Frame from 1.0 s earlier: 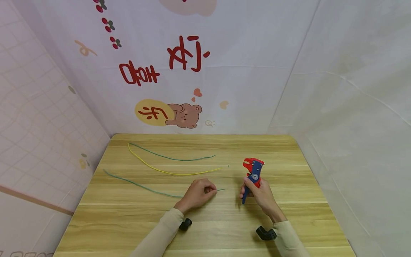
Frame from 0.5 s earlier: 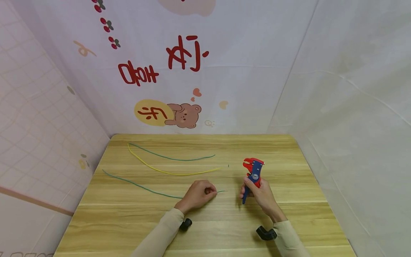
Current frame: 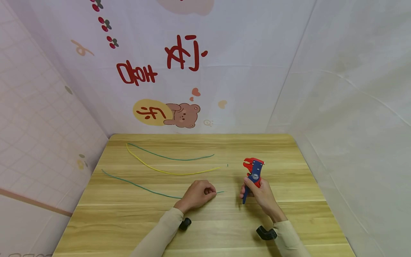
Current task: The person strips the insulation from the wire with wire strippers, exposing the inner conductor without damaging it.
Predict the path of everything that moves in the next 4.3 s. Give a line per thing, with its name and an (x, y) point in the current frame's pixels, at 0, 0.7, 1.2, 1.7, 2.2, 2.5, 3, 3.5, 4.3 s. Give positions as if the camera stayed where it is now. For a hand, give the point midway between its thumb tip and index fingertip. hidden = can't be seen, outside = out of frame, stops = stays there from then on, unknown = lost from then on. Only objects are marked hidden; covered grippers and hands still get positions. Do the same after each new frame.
left hand: (215, 196) (216, 195) (215, 192) (215, 188) (214, 186) (214, 184) (211, 178) (208, 171) (205, 167)

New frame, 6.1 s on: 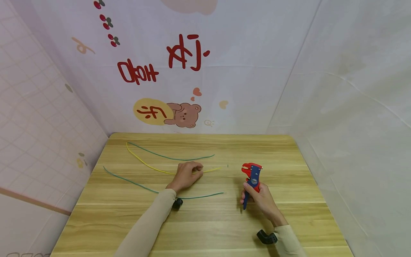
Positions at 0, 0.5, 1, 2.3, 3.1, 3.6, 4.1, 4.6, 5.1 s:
red and blue wire stripper: (253, 180) (253, 180) (253, 180) (253, 180) (252, 180) (248, 180) (243, 181) (240, 181) (238, 181)
right hand: (244, 187) (245, 187) (244, 187) (245, 187) (243, 187) (239, 188) (234, 190) (232, 191) (229, 191)

